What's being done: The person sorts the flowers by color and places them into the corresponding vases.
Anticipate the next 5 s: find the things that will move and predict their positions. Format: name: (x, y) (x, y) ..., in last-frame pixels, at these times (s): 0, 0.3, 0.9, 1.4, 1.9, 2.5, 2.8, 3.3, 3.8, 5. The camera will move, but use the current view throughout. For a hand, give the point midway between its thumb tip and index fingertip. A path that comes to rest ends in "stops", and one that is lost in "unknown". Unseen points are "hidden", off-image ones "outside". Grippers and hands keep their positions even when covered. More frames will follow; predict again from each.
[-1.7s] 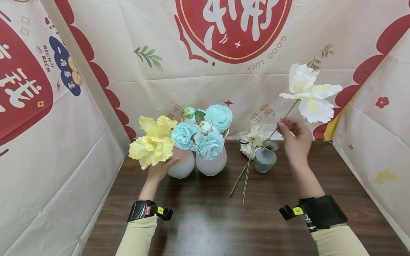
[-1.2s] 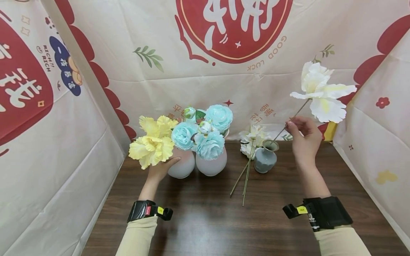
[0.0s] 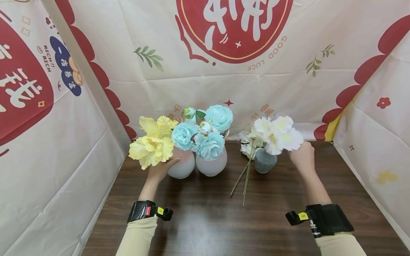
white artificial flower: (251, 140) (251, 140) (251, 140) (251, 140) (251, 140) (251, 140) (251, 140) (249, 141) (250, 140) (248, 110)
right hand: (298, 145) (295, 147) (289, 157) (276, 164) (265, 168) (257, 170) (254, 170) (254, 173) (254, 173) (256, 163)

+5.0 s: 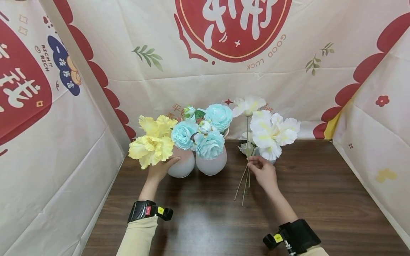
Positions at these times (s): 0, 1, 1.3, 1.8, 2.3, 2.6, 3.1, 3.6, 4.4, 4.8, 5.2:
white artificial flower: (248, 109) (274, 70) (281, 66) (291, 69) (290, 74) (271, 109) stops
right hand: (255, 162) (277, 130) (279, 125) (284, 125) (282, 129) (284, 136) (289, 144) (285, 160) (258, 172) (251, 175) (250, 176)

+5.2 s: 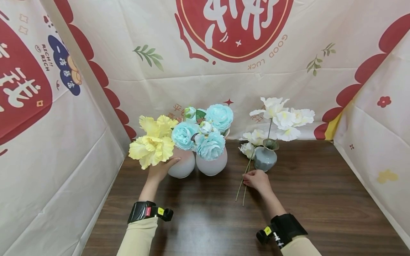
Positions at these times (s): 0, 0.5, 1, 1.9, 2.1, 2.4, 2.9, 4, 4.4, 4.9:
white artificial flower: (256, 138) (256, 138) (258, 133) (241, 107) (245, 98) (258, 87) (287, 79) (268, 121) (275, 132) (275, 132)
right hand: (250, 177) (250, 178) (253, 176) (256, 162) (257, 157) (266, 145) (282, 132) (289, 131) (293, 141) (285, 154)

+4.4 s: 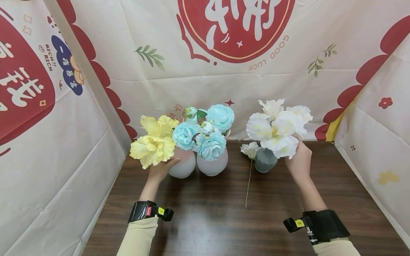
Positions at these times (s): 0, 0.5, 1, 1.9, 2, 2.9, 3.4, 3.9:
white artificial flower: (250, 151) (250, 151) (250, 151) (250, 151) (250, 151) (249, 147) (242, 138) (248, 127)
right hand: (294, 142) (285, 155) (275, 163) (259, 178) (258, 179) (256, 179) (255, 173) (257, 164)

